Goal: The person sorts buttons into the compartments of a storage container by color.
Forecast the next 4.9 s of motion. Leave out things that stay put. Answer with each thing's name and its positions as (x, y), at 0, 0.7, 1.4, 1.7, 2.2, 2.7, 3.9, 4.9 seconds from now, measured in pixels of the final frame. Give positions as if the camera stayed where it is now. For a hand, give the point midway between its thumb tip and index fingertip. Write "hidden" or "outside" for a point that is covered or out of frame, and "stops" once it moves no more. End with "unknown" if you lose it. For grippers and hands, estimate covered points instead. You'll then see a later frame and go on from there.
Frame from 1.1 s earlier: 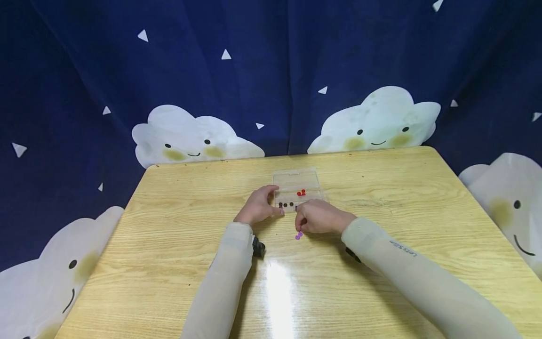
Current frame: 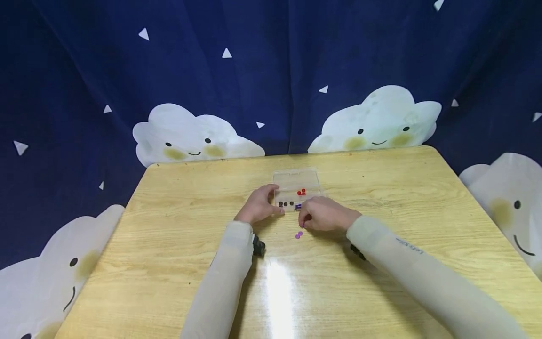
small purple button: (302, 229) (310, 205) (312, 199) (313, 200) (313, 200) (312, 199) hidden hidden
right hand: (305, 226) (313, 205) (315, 199) (315, 199) (315, 199) (315, 199) (300, 212) (297, 236)

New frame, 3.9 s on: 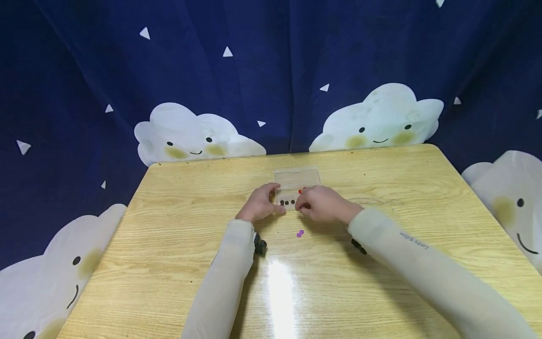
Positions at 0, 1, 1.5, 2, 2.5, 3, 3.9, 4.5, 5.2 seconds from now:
small purple button: (299, 235) (299, 235) (299, 235) hidden hidden hidden (300, 223) (307, 206) (313, 197)
right hand: (301, 211) (298, 234) (299, 235) (299, 235) (301, 234) (300, 235) (303, 223) (311, 206) (316, 195)

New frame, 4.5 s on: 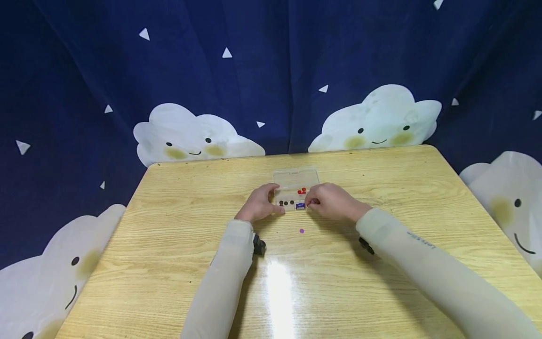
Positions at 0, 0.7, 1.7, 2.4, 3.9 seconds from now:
right hand: (310, 206) (315, 195) (315, 198) (314, 198) (304, 215)

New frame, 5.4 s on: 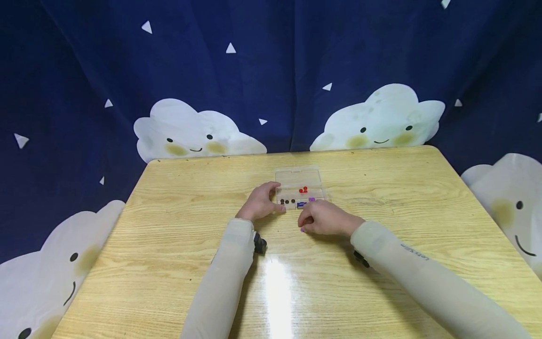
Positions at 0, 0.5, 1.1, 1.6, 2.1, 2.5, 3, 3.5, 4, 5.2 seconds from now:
small purple button: (302, 230) (302, 229) hidden hidden hidden hidden (311, 209) (313, 198) stops
right hand: (303, 229) (304, 229) (304, 229) (305, 232) (307, 232) (308, 226) (315, 212) (316, 199) stops

